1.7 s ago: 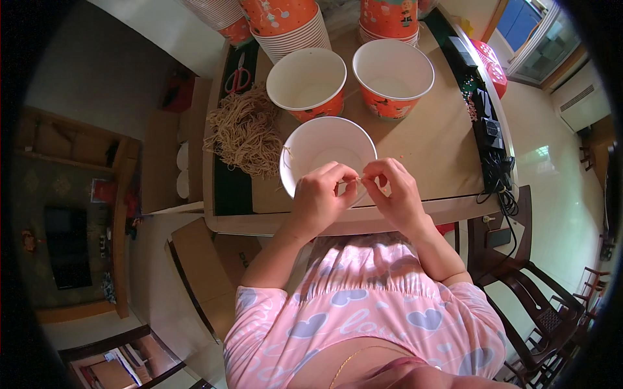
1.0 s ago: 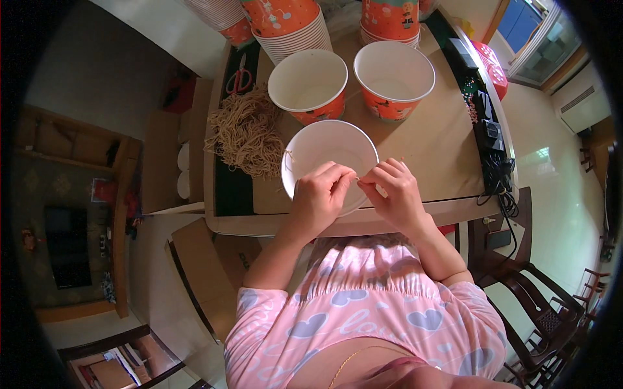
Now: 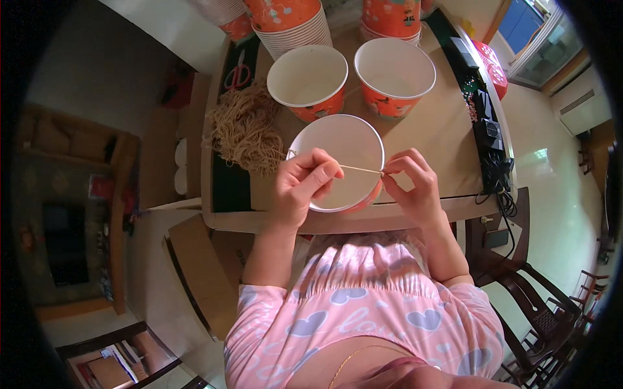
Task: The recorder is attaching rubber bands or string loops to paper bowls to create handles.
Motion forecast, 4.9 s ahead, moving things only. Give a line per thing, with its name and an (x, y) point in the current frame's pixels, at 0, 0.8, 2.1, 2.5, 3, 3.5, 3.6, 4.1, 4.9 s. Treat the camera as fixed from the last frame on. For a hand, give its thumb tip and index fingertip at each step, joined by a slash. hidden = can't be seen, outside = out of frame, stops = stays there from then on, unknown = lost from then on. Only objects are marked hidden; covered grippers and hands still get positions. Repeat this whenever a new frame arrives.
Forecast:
orange paper bowl: (341, 162) (338, 169) outside (391, 8) stops
orange paper bowl: (308, 82) (308, 82) (308, 82) (308, 82) (308, 82) (308, 82) (308, 82) (308, 82) (307, 111)
piece of tan string: (358, 169) (330, 127) hidden hidden hidden hidden hidden hidden hidden
piece of tan string: hidden hidden hidden hidden hidden (279, 160) (297, 170) (359, 166) (346, 169)
left hand: (332, 163)/(336, 176) (292, 141)/(293, 139) (293, 173)/(299, 168) (297, 175)/(300, 171) (286, 167)/(285, 165) (314, 171)/(309, 173) (335, 185)/(329, 185) (296, 164)/(297, 152) (334, 143)/(333, 131)
right hand: (385, 177)/(388, 171) (374, 126)/(373, 124) outside (382, 16)/outside (350, 135)/(337, 130) (347, 184)/(341, 173) (341, 181)/(338, 174) (450, 141)/(445, 140) (350, 141)/(349, 136)

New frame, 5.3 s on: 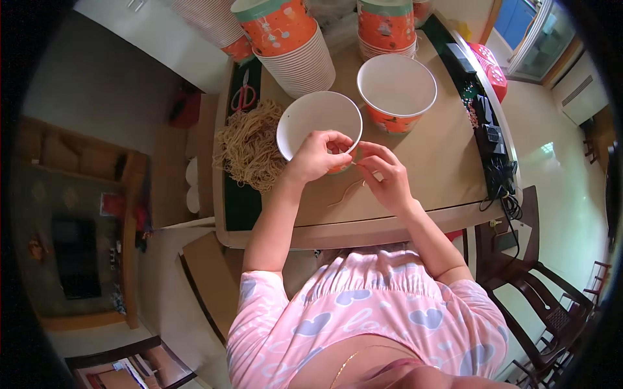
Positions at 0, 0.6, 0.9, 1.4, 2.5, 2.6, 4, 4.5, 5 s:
orange paper bowl: (319, 128) (317, 127) (318, 126) (320, 127) (321, 128) (320, 129) (326, 118) (323, 122) (317, 131)
piece of tan string: (354, 185) (357, 183) (358, 183) (358, 181) (358, 182) (358, 183) (322, 188) (323, 196) (331, 177)
left hand: (351, 156)/(351, 145) (347, 156)/(349, 146) (348, 156)/(349, 145) (344, 144)/(347, 140) (344, 143)/(343, 142) (343, 140)/(342, 140) (330, 146)/(338, 142) (347, 142)/(347, 139) (340, 130)/(347, 137)
right hand: (360, 167)/(361, 162) (362, 163)/(362, 159) (360, 153)/(363, 150) (360, 153)/(360, 149) (361, 158)/(362, 153) (363, 160)/(363, 154) (349, 120)/(352, 121) (350, 127)/(351, 125) (350, 132)/(351, 129)

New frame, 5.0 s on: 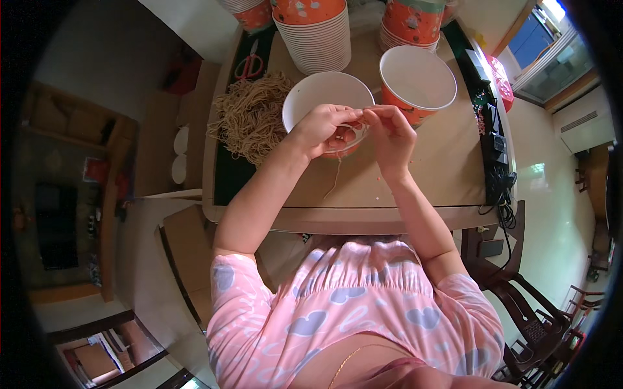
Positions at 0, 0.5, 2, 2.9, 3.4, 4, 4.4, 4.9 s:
piece of tan string: (340, 159) (333, 164) (343, 122) (338, 119) (336, 118) (350, 121) (363, 123) (362, 114)
left hand: (356, 111)/(362, 119) (349, 116)/(355, 118) (336, 123)/(336, 121) (333, 120)/(332, 118) (331, 115)/(328, 116) (342, 124)/(340, 126) (355, 118)/(355, 124) (356, 107)/(357, 111)
right hand: (366, 115)/(368, 112) (360, 125)/(359, 113) (351, 128)/(354, 124) (345, 126)/(348, 123) (344, 126)/(345, 122) (361, 127)/(361, 120) (368, 134)/(370, 127) (367, 129)/(367, 120)

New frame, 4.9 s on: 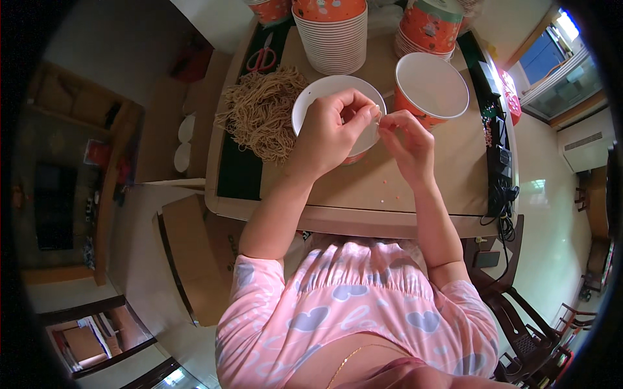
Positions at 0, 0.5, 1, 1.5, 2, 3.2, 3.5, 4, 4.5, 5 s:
orange paper bowl: (339, 116) (341, 116) (345, 117) (345, 115) (338, 111) (325, 139) (330, 128) (342, 125) (351, 113) (351, 113)
piece of tan string: (377, 117) (375, 118) (372, 112) (360, 107) (368, 128) (365, 116) (362, 115) (327, 109) (314, 167) (345, 162)
left hand: (373, 109)/(373, 113) (373, 110)/(374, 115) (362, 97)/(364, 103) (344, 90)/(348, 96) (357, 127)/(363, 122) (359, 113)/(360, 112) (360, 117)/(362, 106) (316, 103)/(324, 99) (300, 156)/(313, 131) (350, 179)/(361, 173)
right hand: (379, 132)/(380, 123) (377, 130)/(380, 124) (378, 142)/(381, 137) (378, 144)/(382, 132) (365, 143)/(372, 128) (369, 129)/(381, 118) (371, 126)/(378, 109) (368, 90)/(365, 83) (337, 171)/(333, 152) (410, 160)/(402, 150)

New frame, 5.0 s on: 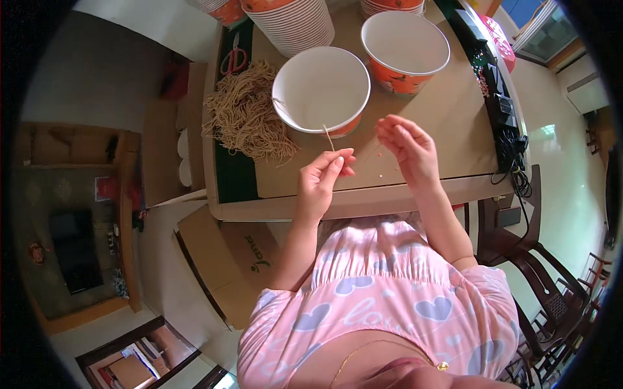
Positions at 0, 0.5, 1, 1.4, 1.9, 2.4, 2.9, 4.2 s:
orange paper bowl: (321, 92) (321, 92) (321, 92) (321, 92) (321, 92) (313, 95) (315, 99) (334, 96)
piece of tan string: (330, 142) (336, 139) (373, 137) (350, 143) (363, 134) (347, 102) (347, 105) (369, 119)
left hand: (339, 159)/(349, 150) (350, 156)/(356, 139) (365, 141)/(362, 127) (325, 128)/(323, 122) (350, 126)/(354, 120) (337, 101)/(339, 94) (342, 102)/(343, 99) (371, 129)/(362, 119)
right hand: (400, 127)/(389, 117) (363, 170)/(356, 168) (421, 123)/(417, 112) (395, 128)/(386, 122) (378, 127)/(377, 126) (356, 103)/(356, 102) (355, 104)/(355, 102) (375, 115)/(374, 113)

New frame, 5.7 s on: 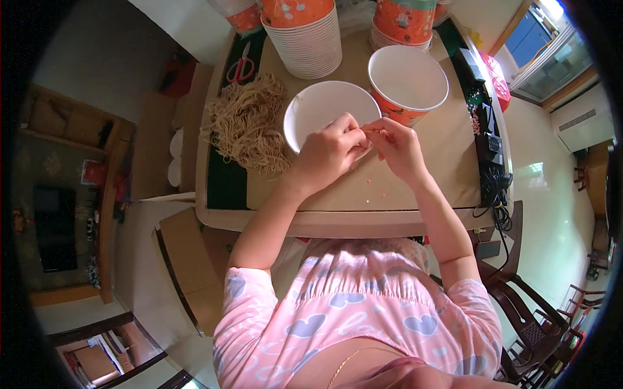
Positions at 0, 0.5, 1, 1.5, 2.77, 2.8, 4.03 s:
orange paper bowl: (332, 121) (329, 122) (323, 128) stops
piece of tan string: (366, 133) (351, 137) (357, 132) stops
left hand: (358, 148)/(359, 144) (358, 142)/(358, 147) (352, 128)/(356, 134) (352, 139)/(354, 138) (348, 134)/(352, 133) stops

